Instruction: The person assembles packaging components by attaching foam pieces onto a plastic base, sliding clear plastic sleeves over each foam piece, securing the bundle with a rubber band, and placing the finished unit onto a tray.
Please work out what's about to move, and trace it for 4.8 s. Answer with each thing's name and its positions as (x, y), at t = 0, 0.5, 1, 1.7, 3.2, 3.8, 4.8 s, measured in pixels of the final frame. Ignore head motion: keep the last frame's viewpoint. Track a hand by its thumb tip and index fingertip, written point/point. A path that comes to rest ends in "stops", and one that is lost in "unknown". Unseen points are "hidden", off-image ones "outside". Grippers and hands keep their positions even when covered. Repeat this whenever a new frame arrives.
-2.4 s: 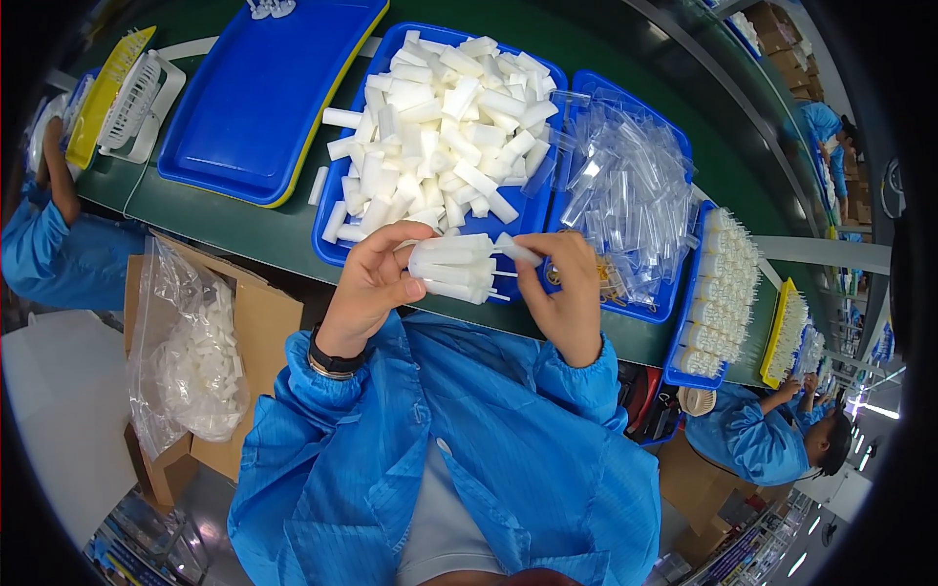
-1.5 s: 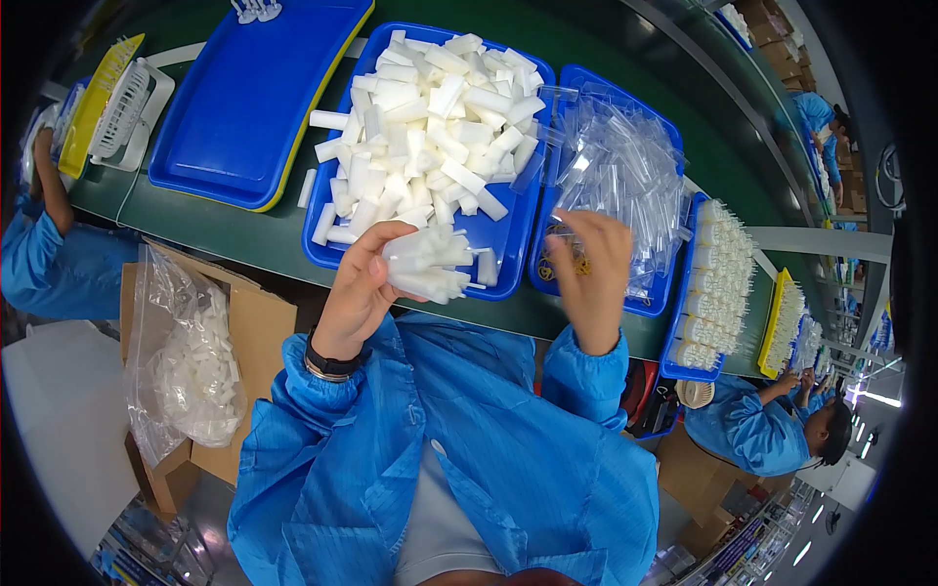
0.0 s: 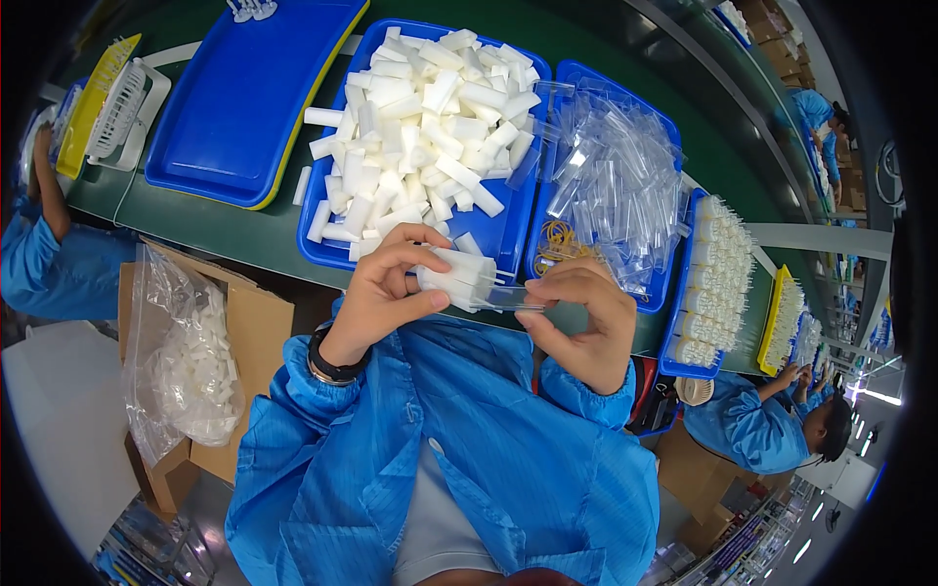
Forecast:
white pronged plastic base with foam pieces: (456, 277) (447, 272) (446, 271) (445, 271) (444, 278) (437, 302) (439, 265)
clear plastic sleeve: (513, 297) (493, 289) (488, 287) (497, 283) (493, 279) (482, 301) hidden
left hand: (444, 298)/(447, 268) (452, 305)/(453, 274) (452, 299)/(448, 268) (451, 301)/(452, 272) (430, 289)/(444, 241) (389, 276)/(438, 266) (406, 277)/(422, 233)
right hand: (522, 314)/(534, 290) (499, 304)/(513, 277) (492, 318)/(497, 278) (498, 306)/(510, 267) (510, 302)/(520, 274) (504, 324)/(504, 292) (569, 261)/(574, 242)

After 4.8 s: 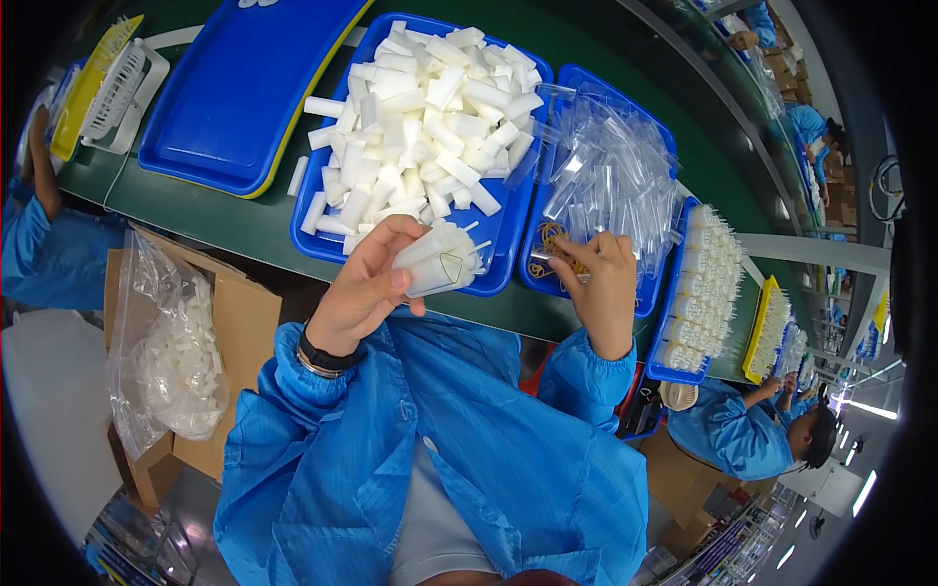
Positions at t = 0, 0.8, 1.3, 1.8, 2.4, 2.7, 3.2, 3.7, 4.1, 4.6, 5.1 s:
white pronged plastic base with foam pieces: (435, 261) (453, 281) (455, 282) (452, 281) (441, 284) (437, 282) (434, 284) (462, 305) (447, 270) stops
clear plastic sleeve: (554, 264) (519, 288) (497, 293) (504, 291) (491, 285) (486, 286) (489, 280) (470, 301) hidden hidden hidden
left hand: (402, 271)/(419, 228) (441, 304)/(446, 260) (458, 306)/(463, 274) (454, 305)/(456, 274) (457, 303)/(456, 277) (452, 296)/(451, 273) (398, 271)/(430, 250) (417, 281)/(457, 277) (420, 291)/(433, 245) (426, 289)/(438, 240) (433, 289)/(446, 243)
right hand: (563, 263)/(569, 244) (525, 298)/(535, 271) (488, 298)/(501, 259) (509, 314)/(516, 273) (502, 303)/(517, 268) (498, 306)/(515, 275) (503, 301)/(519, 269) (494, 329)/(497, 293) (565, 264)/(571, 245) (564, 245)/(565, 217) (560, 240)/(571, 210)

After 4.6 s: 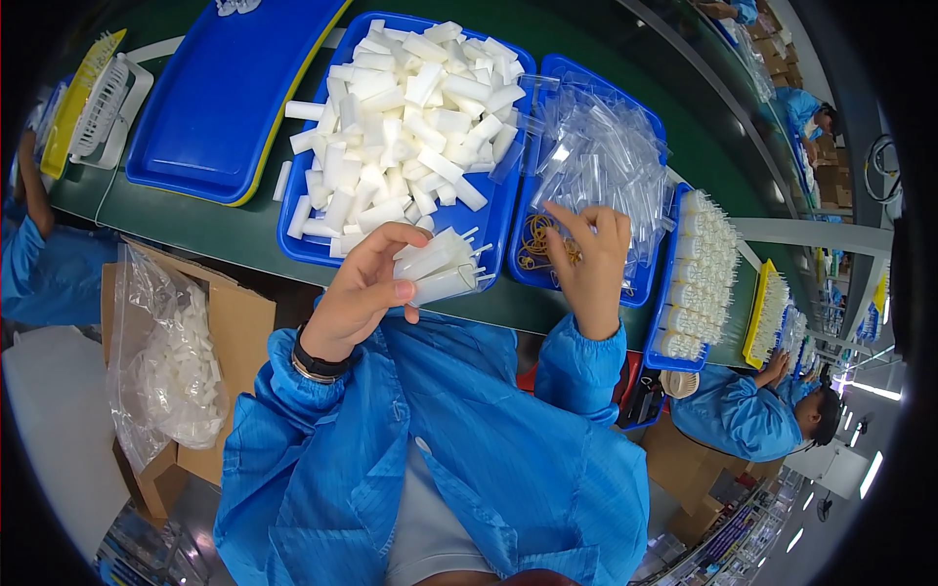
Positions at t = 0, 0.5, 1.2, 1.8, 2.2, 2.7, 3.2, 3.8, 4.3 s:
clear plastic sleeve: hidden (561, 225) (501, 288) (489, 283) (488, 287) (492, 287) (498, 284) (494, 285) (484, 292)
left hand: (412, 288)/(423, 238) (419, 287)/(431, 240) (456, 306)/(462, 266) (452, 302)/(449, 266) (452, 307)/(452, 270) (452, 303)/(459, 269) (452, 298)/(457, 268) (453, 295)/(451, 276) (443, 298)/(444, 275)
right hand: (553, 237)/(553, 209) (547, 232)/(556, 201) (473, 294)/(485, 263) (498, 296)/(505, 258) (477, 318)/(495, 274) (491, 311)/(513, 272) (498, 305)/(517, 266) (499, 306)/(519, 270) (486, 315)/(504, 281)

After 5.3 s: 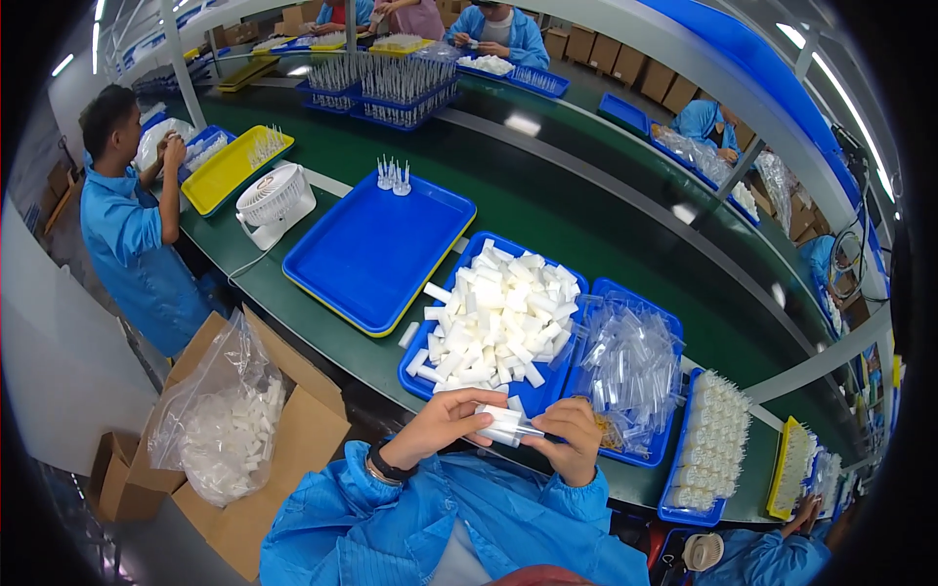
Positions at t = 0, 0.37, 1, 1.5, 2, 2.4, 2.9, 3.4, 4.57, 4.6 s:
white pronged plastic base with foam pieces: (498, 423) (510, 428) (493, 443) (506, 455) (517, 423) (512, 416) (518, 414) (522, 418) (518, 431) (518, 431)
clear plastic sleeve: (525, 431) (539, 428) (517, 445) (520, 450) hidden hidden hidden hidden hidden hidden
clear plastic sleeve: hidden hidden hidden hidden hidden (628, 410) (582, 411) (589, 411) (555, 442) (555, 442)
left hand: (490, 415)/(507, 397) (487, 412)/(515, 399) (465, 420)/(496, 418) (482, 423)/(507, 429) (499, 422)/(497, 418) (497, 423)/(498, 404) (505, 435)/(511, 405) (510, 435)/(518, 404) (512, 433)/(523, 419) (511, 433)/(523, 419)
right hand: (522, 438)/(539, 421) (545, 442)/(558, 422) (531, 457)/(540, 441) (527, 464)/(536, 445) (618, 403)/(636, 391) (623, 400)/(635, 393) (575, 417)/(589, 401) (585, 414)/(588, 403) (547, 457)/(546, 432) (546, 458)/(545, 432)

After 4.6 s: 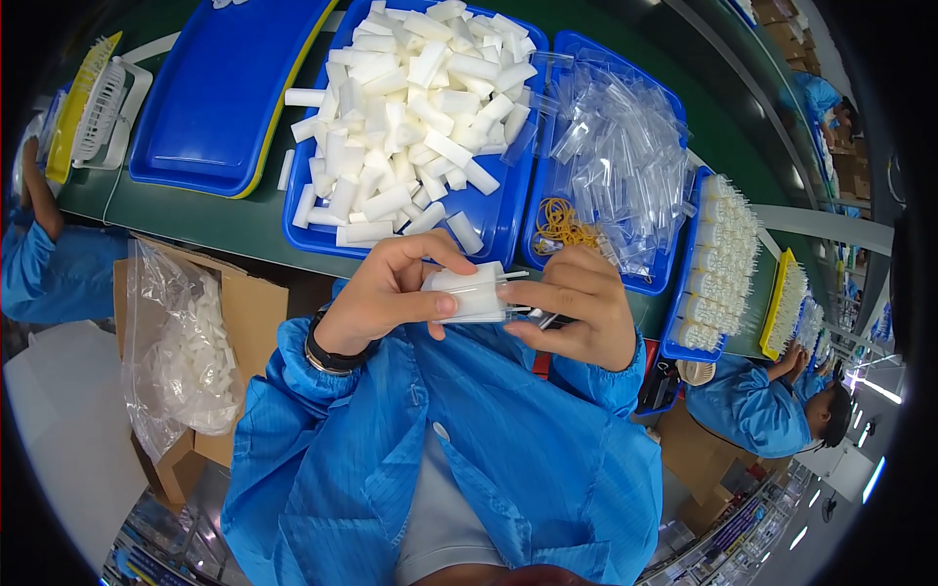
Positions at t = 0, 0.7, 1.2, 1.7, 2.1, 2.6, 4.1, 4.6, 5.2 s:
white pronged plastic base with foam pieces: (466, 293) (469, 268) (470, 262) (466, 257) (474, 277) (471, 274) (456, 268) (464, 294) (485, 275)
clear plastic sleeve: (528, 303) (575, 273) (567, 254) (544, 264) (529, 268) (514, 268) (511, 277) (475, 283) hidden
left hand: (456, 300)/(472, 270) (457, 297)/(466, 257) (464, 299)/(473, 257) (461, 291)/(467, 238) (470, 299)/(481, 258) (479, 295)/(483, 259) (466, 285)/(468, 256) (406, 262)/(455, 260) (454, 289)/(477, 250)
right hand: (518, 324)/(509, 292) (548, 290)/(563, 254) (559, 276)/(570, 251) (548, 282)/(581, 227) (516, 289)/(544, 238) (511, 287)/(533, 248) (530, 300)/(544, 261) (502, 304)/(511, 273) (595, 225)/(613, 205)

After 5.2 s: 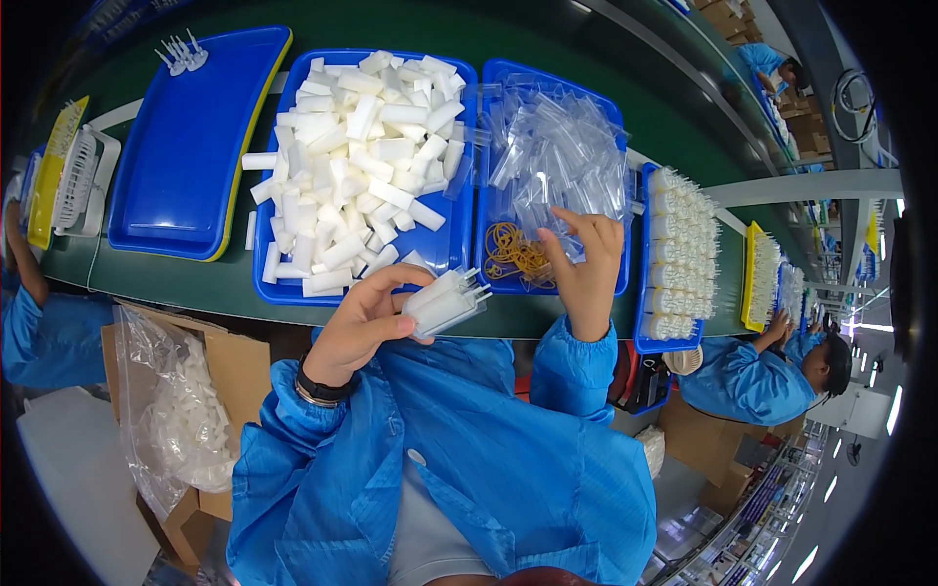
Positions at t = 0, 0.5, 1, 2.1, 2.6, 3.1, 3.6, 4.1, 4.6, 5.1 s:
white pronged plastic base with foam pieces: (440, 305) (440, 306) (427, 294) (432, 305) (426, 299) (423, 301) (419, 306) (431, 321) (429, 296) (426, 284)
clear plastic sleeve: hidden hidden (542, 227) (453, 295) (466, 291) (465, 293) (468, 300) (443, 309) hidden hidden
left hand: (413, 322)/(430, 283) (416, 327)/(429, 285) (406, 319)/(420, 271) (440, 324)/(438, 290) (432, 318)/(427, 287) (434, 314)/(428, 290) (428, 315)/(429, 284) (381, 293)/(424, 288) (402, 318)/(411, 279) (420, 326)/(416, 245)
right hand: (541, 240)/(554, 218) (539, 209)/(560, 185) (551, 229)/(556, 204) (461, 308)/(471, 251) (487, 301)/(489, 266) (479, 309)/(483, 275) (483, 317)/(485, 288) (462, 327)/(471, 293) (503, 273)/(502, 251) (511, 250)/(512, 243)

